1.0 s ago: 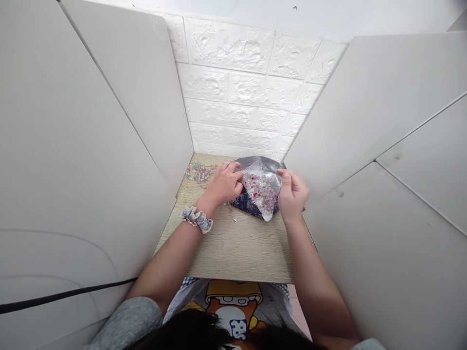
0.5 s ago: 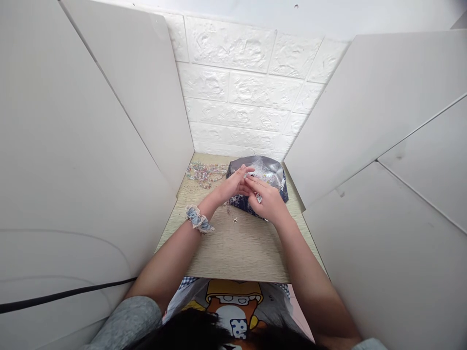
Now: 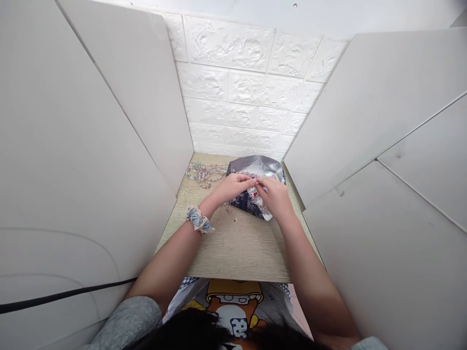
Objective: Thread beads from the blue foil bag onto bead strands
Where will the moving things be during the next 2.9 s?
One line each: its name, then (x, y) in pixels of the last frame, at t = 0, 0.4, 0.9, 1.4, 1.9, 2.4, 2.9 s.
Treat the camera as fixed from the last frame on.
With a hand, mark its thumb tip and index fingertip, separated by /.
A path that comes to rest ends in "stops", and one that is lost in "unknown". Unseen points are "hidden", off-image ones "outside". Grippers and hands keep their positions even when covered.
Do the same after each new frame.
left hand: (258, 182)/(257, 187) (253, 182)/(255, 183) (256, 182)/(256, 183) (259, 183)/(255, 190) (256, 182)/(252, 188) (253, 175)/(248, 185) (250, 174)/(242, 185)
right hand: (257, 184)/(251, 183) (249, 193)/(244, 186) (258, 185)/(254, 185) (257, 184)/(253, 187) (262, 181)/(258, 182) (265, 205)/(269, 212) (258, 199)/(258, 203)

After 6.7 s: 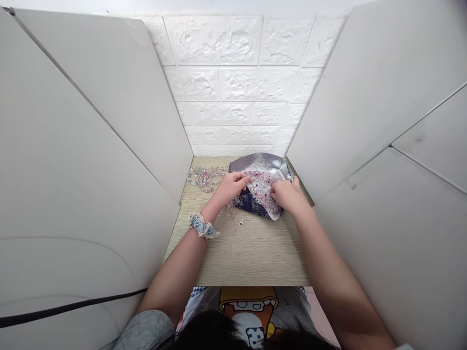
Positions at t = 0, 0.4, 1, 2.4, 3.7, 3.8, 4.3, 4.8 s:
left hand: (252, 178)/(250, 185) (256, 180)/(255, 186) (256, 181)/(254, 188) (258, 178)/(262, 182) (249, 180)/(250, 186) (251, 180)/(252, 187) (255, 180)/(256, 185) (255, 180)/(257, 186)
right hand: (277, 193)/(277, 200) (261, 175)/(260, 177) (259, 178)/(259, 177) (256, 183)/(257, 184) (260, 178)/(259, 181) (261, 174)/(259, 178) stops

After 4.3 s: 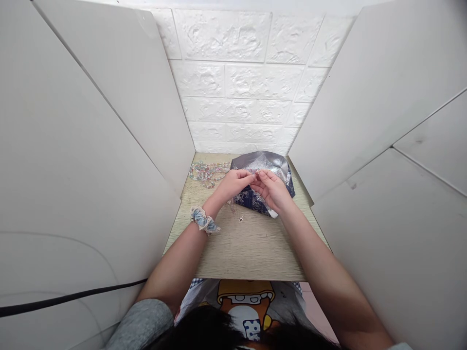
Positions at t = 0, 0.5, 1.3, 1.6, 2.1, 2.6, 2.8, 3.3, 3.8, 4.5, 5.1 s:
left hand: (257, 177)/(257, 182) (256, 177)/(258, 183) (259, 178)/(251, 192) (260, 179)/(262, 182) (249, 164)/(252, 170) unknown
right hand: (260, 172)/(258, 175) (259, 173)/(259, 174) (258, 176)/(255, 178) (261, 176)/(257, 178) (272, 188)/(268, 192) (269, 192)/(266, 196) (268, 185)/(265, 189) (264, 175)/(263, 175) (261, 177)/(259, 177) (265, 173)/(263, 177) (258, 189)/(256, 193)

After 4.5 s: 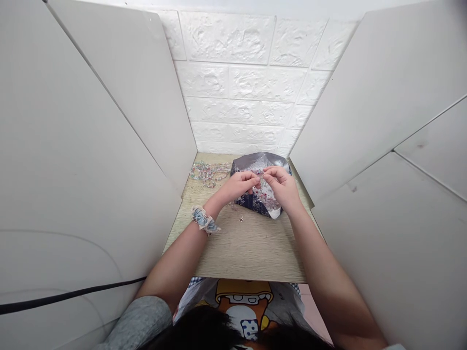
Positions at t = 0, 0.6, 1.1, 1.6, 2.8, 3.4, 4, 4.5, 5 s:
left hand: (261, 179)/(260, 187) (254, 171)/(254, 175) (257, 177)/(256, 184) (259, 178)/(255, 188) (254, 180)/(250, 189) (256, 179)/(251, 189) (258, 178)/(260, 182) stops
right hand: (265, 174)/(264, 178) (258, 190)/(257, 193) (265, 172)/(262, 174) (264, 173)/(262, 173) (262, 174)/(261, 175) stops

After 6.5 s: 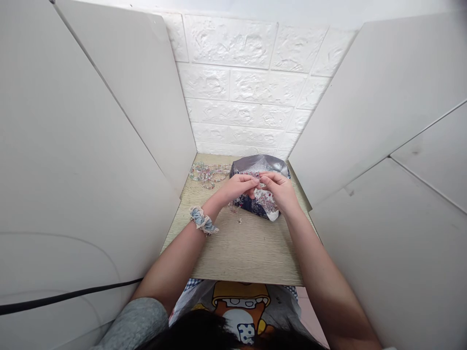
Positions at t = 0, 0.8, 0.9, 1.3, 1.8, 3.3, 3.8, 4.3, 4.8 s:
left hand: (261, 181)/(260, 189) (254, 179)/(254, 185) (255, 180)/(256, 187) (257, 181)/(259, 190) (254, 184)/(256, 192) (254, 185)/(254, 193) stops
right hand: (263, 178)/(259, 180) (263, 188)/(259, 190) (261, 183)/(258, 185) (261, 179)/(261, 179) (257, 183)/(255, 182) stops

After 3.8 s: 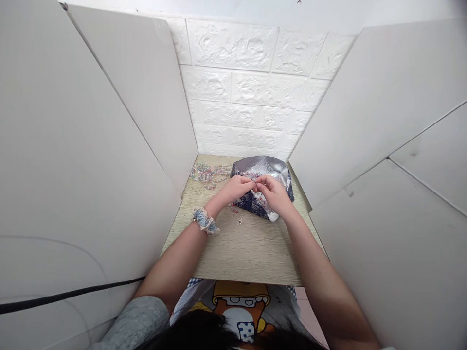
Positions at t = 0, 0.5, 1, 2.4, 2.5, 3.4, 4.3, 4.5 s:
left hand: (256, 186)/(255, 194) (255, 185)/(253, 194) (255, 186)/(253, 194) (259, 184)/(250, 195) (259, 184)/(249, 195) (258, 183)/(261, 186) (255, 177)/(254, 184) (254, 178)/(254, 185)
right hand: (258, 185)/(256, 184) (258, 186)/(255, 184) (258, 185)/(255, 184) (258, 185)/(256, 185) (259, 185)/(257, 186) (268, 181)/(265, 184) (265, 189)/(261, 193) (264, 190)/(261, 195)

